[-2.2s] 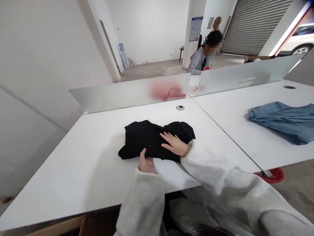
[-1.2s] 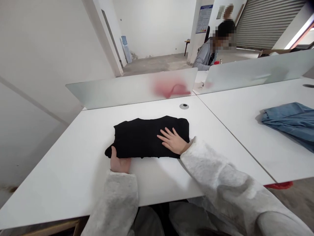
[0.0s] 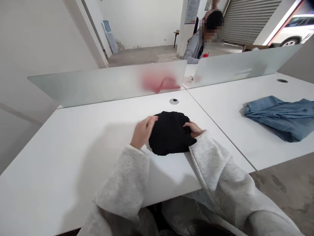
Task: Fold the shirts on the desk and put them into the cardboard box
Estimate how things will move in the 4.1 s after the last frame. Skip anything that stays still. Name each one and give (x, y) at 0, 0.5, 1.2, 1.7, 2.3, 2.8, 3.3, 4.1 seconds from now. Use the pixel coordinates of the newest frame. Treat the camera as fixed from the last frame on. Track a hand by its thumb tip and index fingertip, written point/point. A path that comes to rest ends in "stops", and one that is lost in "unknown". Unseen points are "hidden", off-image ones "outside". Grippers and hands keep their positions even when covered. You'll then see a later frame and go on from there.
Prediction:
black shirt: (170, 132) (172, 132) (172, 129) (173, 131) (166, 141) (133, 216) hidden outside
left hand: (157, 122)/(162, 121) (169, 141)/(171, 133) (173, 134)/(176, 139) (159, 122)/(162, 126) (150, 132)/(157, 133) (97, 225)/(115, 218) unknown
right hand: (182, 126)/(181, 122) (184, 124)/(183, 118) (181, 145)/(177, 135) (186, 140)/(188, 129) (183, 145)/(180, 131) (152, 191)/(144, 166) outside outside

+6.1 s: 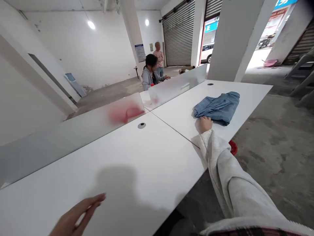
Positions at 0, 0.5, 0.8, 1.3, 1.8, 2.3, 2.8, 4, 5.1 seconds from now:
blue checked shirt: (218, 108) (219, 108) (203, 114) (161, 119) (161, 158) (143, 156) (120, 169) (127, 192) (132, 210)
left hand: (106, 197)/(113, 190) (164, 157)/(168, 158) (163, 155)/(167, 155) (125, 144)/(127, 140) (130, 157)/(130, 151) (101, 150)/(101, 146) (40, 211)/(37, 211) (31, 217)/(28, 227) unknown
right hand: (201, 120)/(199, 119) (203, 113)/(203, 114) (186, 119)/(186, 121) (164, 91)/(166, 92) (184, 117)/(183, 115) (157, 142)/(161, 141) (150, 167)/(148, 164) (177, 142)/(177, 140) (200, 184)/(199, 184)

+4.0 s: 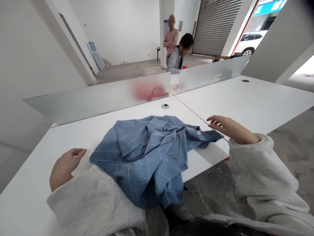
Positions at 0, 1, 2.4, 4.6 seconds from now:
blue checked shirt: (150, 154) (153, 167) (153, 161) (147, 161)
right hand: (209, 124)/(208, 122) (223, 162)/(220, 163) (215, 138)/(209, 134) (139, 125)/(143, 117)

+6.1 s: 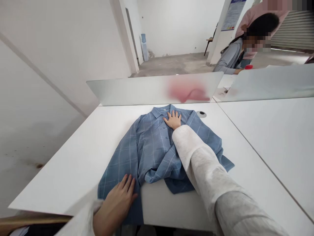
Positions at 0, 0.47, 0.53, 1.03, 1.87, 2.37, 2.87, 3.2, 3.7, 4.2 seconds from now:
blue checked shirt: (162, 147) (162, 145) (162, 145) (159, 145) (162, 143) (162, 144) (165, 146) (168, 144) (170, 150) (171, 155)
left hand: (133, 189)/(136, 179) (126, 184)/(124, 165) (122, 184)/(122, 165) (86, 150)/(85, 142) (125, 178)/(121, 170) (121, 173)/(122, 172) (120, 171)/(122, 171) (127, 175)/(124, 165) (112, 163)/(114, 164) (129, 166)/(125, 161)

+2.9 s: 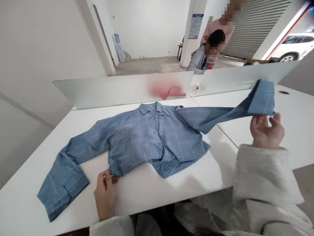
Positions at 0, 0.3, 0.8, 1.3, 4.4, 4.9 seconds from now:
blue checked shirt: (153, 139) (155, 138) (157, 141) (158, 145) hidden (151, 157)
left hand: (109, 173)/(111, 174) (118, 176)/(112, 168) (99, 165)/(101, 167) (118, 167)/(113, 163) unknown
right hand: (258, 112)/(241, 117) (221, 151)/(218, 147) (213, 142)/(211, 143) (212, 170)/(204, 156) (204, 175)/(195, 163) (221, 168)/(221, 170)

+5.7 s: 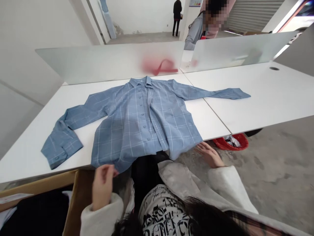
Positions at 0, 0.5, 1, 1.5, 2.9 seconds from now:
left hand: (115, 166)/(112, 167) (163, 156)/(163, 165) (156, 161)/(157, 162) (127, 165)/(132, 162) (110, 113)/(105, 113)
right hand: (202, 148)/(196, 142) (197, 148)/(197, 154) (197, 148)/(196, 152) (202, 146)/(210, 155) (140, 121)/(135, 117)

